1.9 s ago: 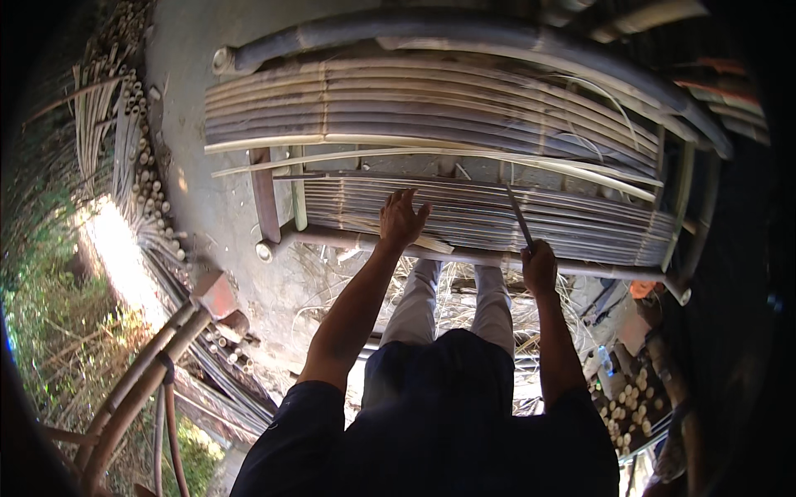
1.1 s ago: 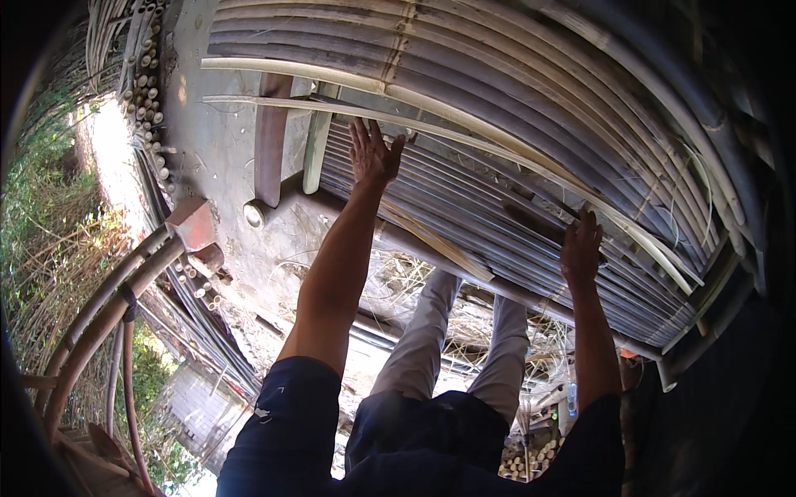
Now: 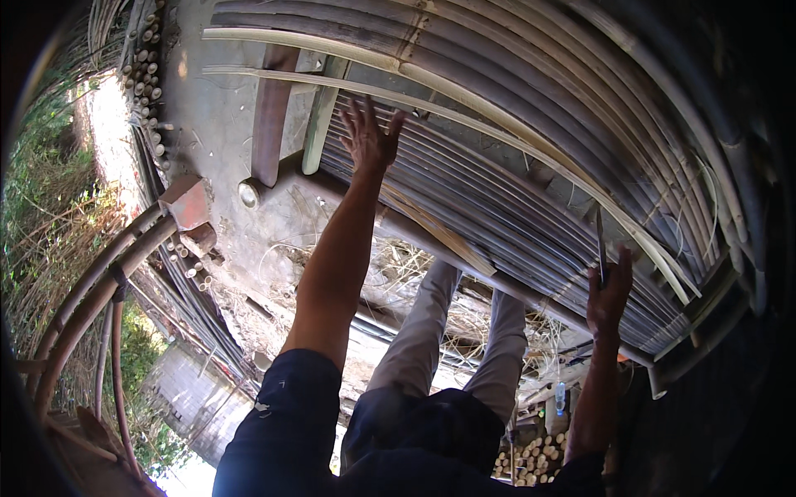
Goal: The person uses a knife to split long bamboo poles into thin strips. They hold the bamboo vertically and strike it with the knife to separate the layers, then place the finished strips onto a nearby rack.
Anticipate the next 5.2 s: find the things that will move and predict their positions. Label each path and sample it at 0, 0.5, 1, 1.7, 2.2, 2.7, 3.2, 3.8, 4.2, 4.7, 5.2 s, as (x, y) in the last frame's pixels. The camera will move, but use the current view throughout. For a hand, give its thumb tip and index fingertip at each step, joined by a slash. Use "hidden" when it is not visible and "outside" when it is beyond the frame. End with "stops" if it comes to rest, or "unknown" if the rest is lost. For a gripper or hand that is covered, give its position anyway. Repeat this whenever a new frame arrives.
large knife: (602, 248) (614, 317) (616, 358) (678, 325) (501, 388) (491, 396) (477, 407) (408, 488) outside (468, 496) outside
long thin bamboo strip: (495, 133) (495, 133) (495, 133) (495, 133) (495, 133) (551, 137) (461, 287) (458, 437) (438, 437) (427, 420) (442, 427)
dark bamboo slat: (491, 164) (523, 187) (579, 223) (597, 235) (591, 232) hidden hidden hidden hidden hidden hidden
left hand: (404, 115)/(366, 97) (512, 182)/(503, 161) (480, 163)/(465, 147) (455, 150)/(446, 132) (507, 206)/(515, 188) (574, 171)/(580, 166) (461, 405)/(483, 389) (400, 486)/(424, 478) (326, 476)/(352, 481) (273, 462)/(299, 468) (298, 473)/(309, 463)
right hand: (597, 270)/(607, 268) (533, 366)/(537, 367) (591, 377)/(612, 368) (668, 327)/(678, 322) (487, 394)/(487, 401) (368, 401)/(355, 407) (447, 413)/(448, 404) (393, 483)/(405, 468) outside/(442, 480) outside/(449, 482) outside/(446, 485)

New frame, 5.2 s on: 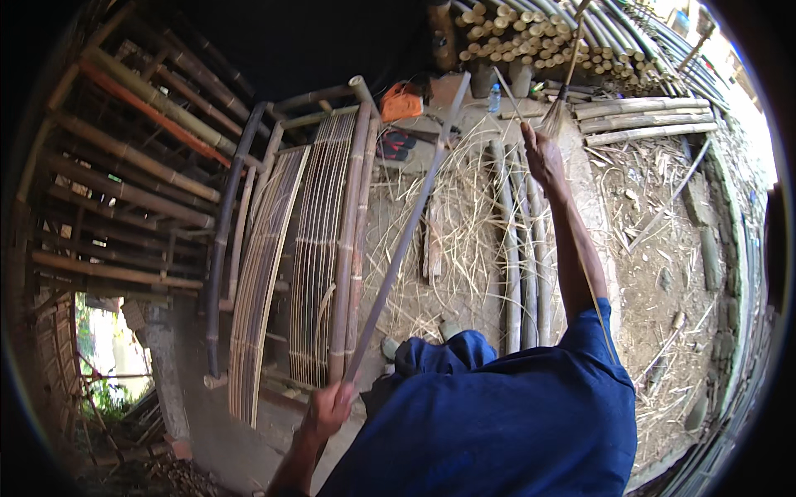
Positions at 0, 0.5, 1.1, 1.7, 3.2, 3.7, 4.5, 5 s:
large knife: (512, 102) (353, 270) (427, 140) (512, 90) (561, 84) (351, 301) (504, 96) (417, 213)
long thin bamboo strip: (400, 255) (366, 238) (380, 261) (376, 239) (416, 256) (366, 251) (424, 263) (137, 276)
left hand: (350, 388)/(354, 377) (391, 278)/(364, 246) (351, 402)/(338, 357) (332, 395)/(331, 373) (325, 443)/(333, 426) (381, 298)/(360, 268) (344, 445)/(339, 411) (188, 312)/(186, 286)
right hand: (516, 125)/(523, 148) (388, 283)/(408, 274) (460, 149)/(468, 162) (519, 112)/(522, 138) (559, 105)/(562, 128) (386, 306)/(404, 292) (519, 128)/(529, 145) (403, 236)/(412, 250)

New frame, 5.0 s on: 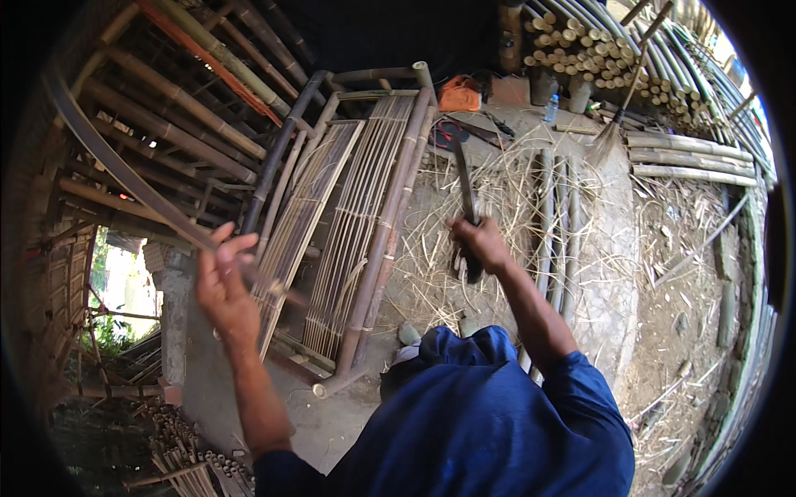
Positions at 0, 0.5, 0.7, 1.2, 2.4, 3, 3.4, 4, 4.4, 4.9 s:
large knife: (468, 199) (470, 181) (471, 169) (416, 223) (518, 124) (469, 185) (480, 151) (503, 145) (558, 140) (479, 200)
long thin bamboo strip: (168, 214) (419, 232) (433, 230) (411, 249) (454, 223) (453, 187) (448, 227) (446, 245) (428, 241) (457, 236)
left hand: (223, 252)/(224, 227) (403, 281)/(394, 259) (407, 289)/(415, 280) (428, 277)/(420, 254) (376, 376)/(378, 353) (438, 228)/(453, 221) (422, 289)/(430, 276) (380, 354)/(390, 343) (380, 329)/(392, 333) (358, 327)/(356, 327)
right hand: (450, 219)/(456, 235) (441, 203)/(437, 212) (451, 192)/(450, 208) (435, 243)/(455, 249) (529, 141)/(521, 172) (451, 190)/(465, 200) (504, 166)/(519, 181) (524, 163)/(540, 182) (544, 165)/(540, 186) (464, 226)/(463, 231)

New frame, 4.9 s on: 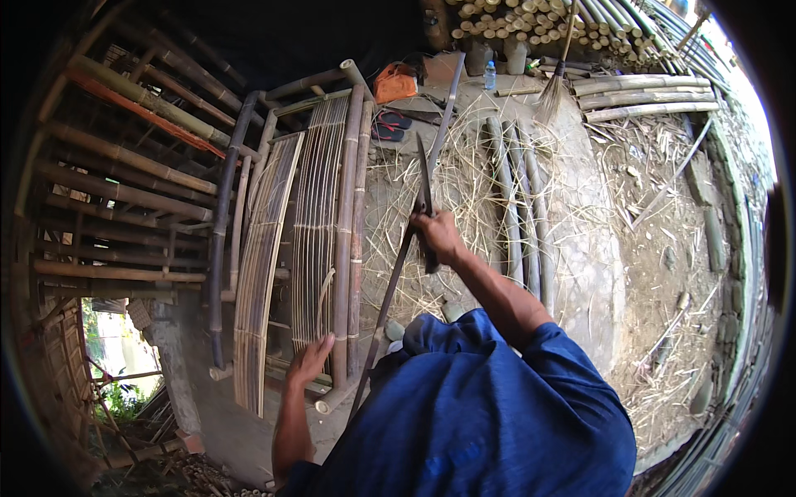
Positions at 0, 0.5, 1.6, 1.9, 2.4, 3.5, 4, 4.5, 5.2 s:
large knife: (425, 189) (454, 96) (414, 177) (441, 157) (410, 190) (497, 102) (408, 132) (426, 115) (488, 153)
long thin bamboo strip: (410, 230) (400, 230) (391, 235) (399, 232) (406, 217) (438, 219) (400, 194) (393, 209) (392, 246)
left hand: (336, 337)/(336, 337) (370, 332)/(373, 332) (384, 331)/(377, 298) (388, 351)/(381, 319) (381, 357)/(378, 330) (360, 400)/(359, 376) (404, 208)/(398, 184) (378, 289)/(378, 264) (371, 324)/(370, 314)
right hand: (415, 217)/(416, 223) (458, 125)/(471, 147) (426, 201)/(450, 202) (453, 179)/(472, 194) (431, 205)/(454, 205) (508, 119)/(501, 149) (402, 167)/(407, 181) (447, 136)/(468, 153) (468, 175)/(473, 189)

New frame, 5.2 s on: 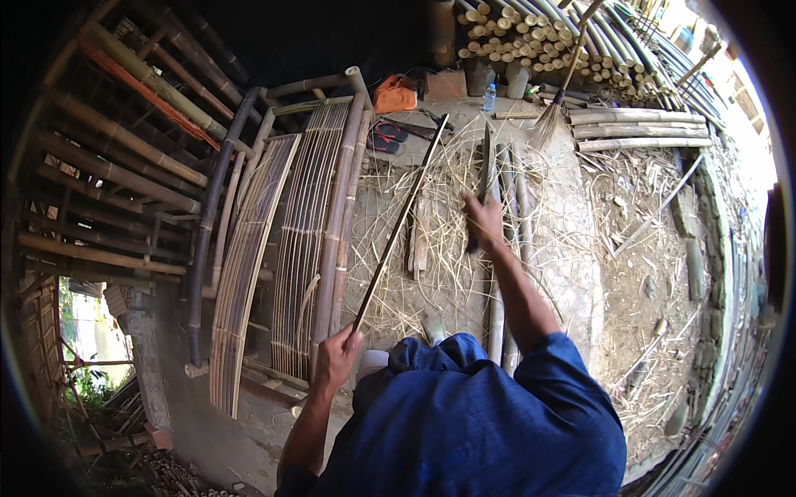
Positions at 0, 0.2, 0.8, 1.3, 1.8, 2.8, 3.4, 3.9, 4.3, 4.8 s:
large knife: (485, 174) (426, 250) (371, 301) (328, 340) (340, 268) (418, 161) (308, 283) (332, 204) (390, 153) (362, 187)
long thin bamboo strip: (386, 258) (388, 281) (376, 303) (338, 306) (327, 310) (393, 247) (318, 276) (322, 297) (337, 307) (318, 319)
left hand: (360, 335)/(359, 324) (378, 297)/(385, 319) (325, 399)/(334, 405) (344, 345)/(348, 346) (326, 388)/(322, 371) (314, 421)/(310, 394) (319, 295)/(331, 295) (312, 389)/(321, 373) (310, 418)/(321, 403) (307, 392)/(308, 378)
right hand: (465, 194)/(467, 208) (405, 280)/(403, 288) (430, 182)/(444, 206) (349, 354)/(371, 338) (353, 286)/(381, 282) (403, 183)/(401, 195) (329, 298)/(359, 277) (353, 206)/(387, 203) (400, 191)/(427, 184) (390, 208)/(418, 224)

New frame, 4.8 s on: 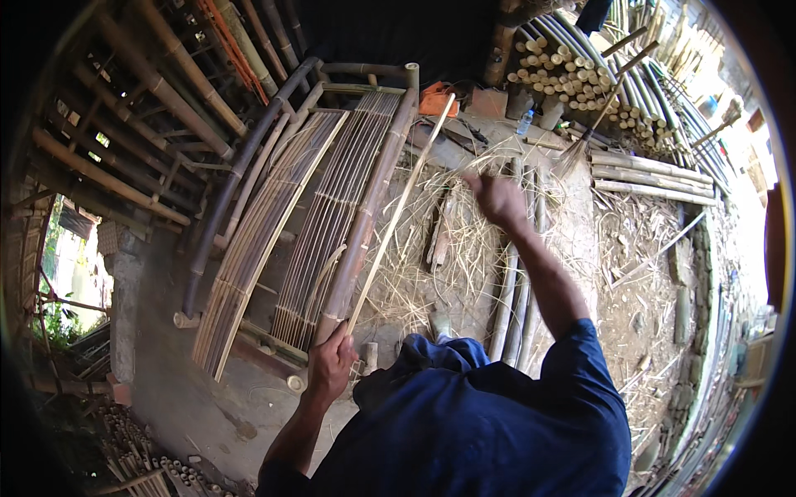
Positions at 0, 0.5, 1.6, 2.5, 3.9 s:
large knife: (444, 152) (448, 163) hidden hidden (354, 121)
long thin bamboo strip: (378, 263) (390, 272) (373, 271) (309, 213) (324, 208)
left hand: (348, 341)/(349, 327) (338, 365)/(335, 349) (321, 379)/(329, 375) (272, 232)/(270, 228) (304, 257)/(311, 256)
right hand: (469, 173)/(483, 196) (455, 190)/(480, 197) (504, 307)/(514, 302) (489, 249)/(494, 257) (345, 138)/(349, 144)

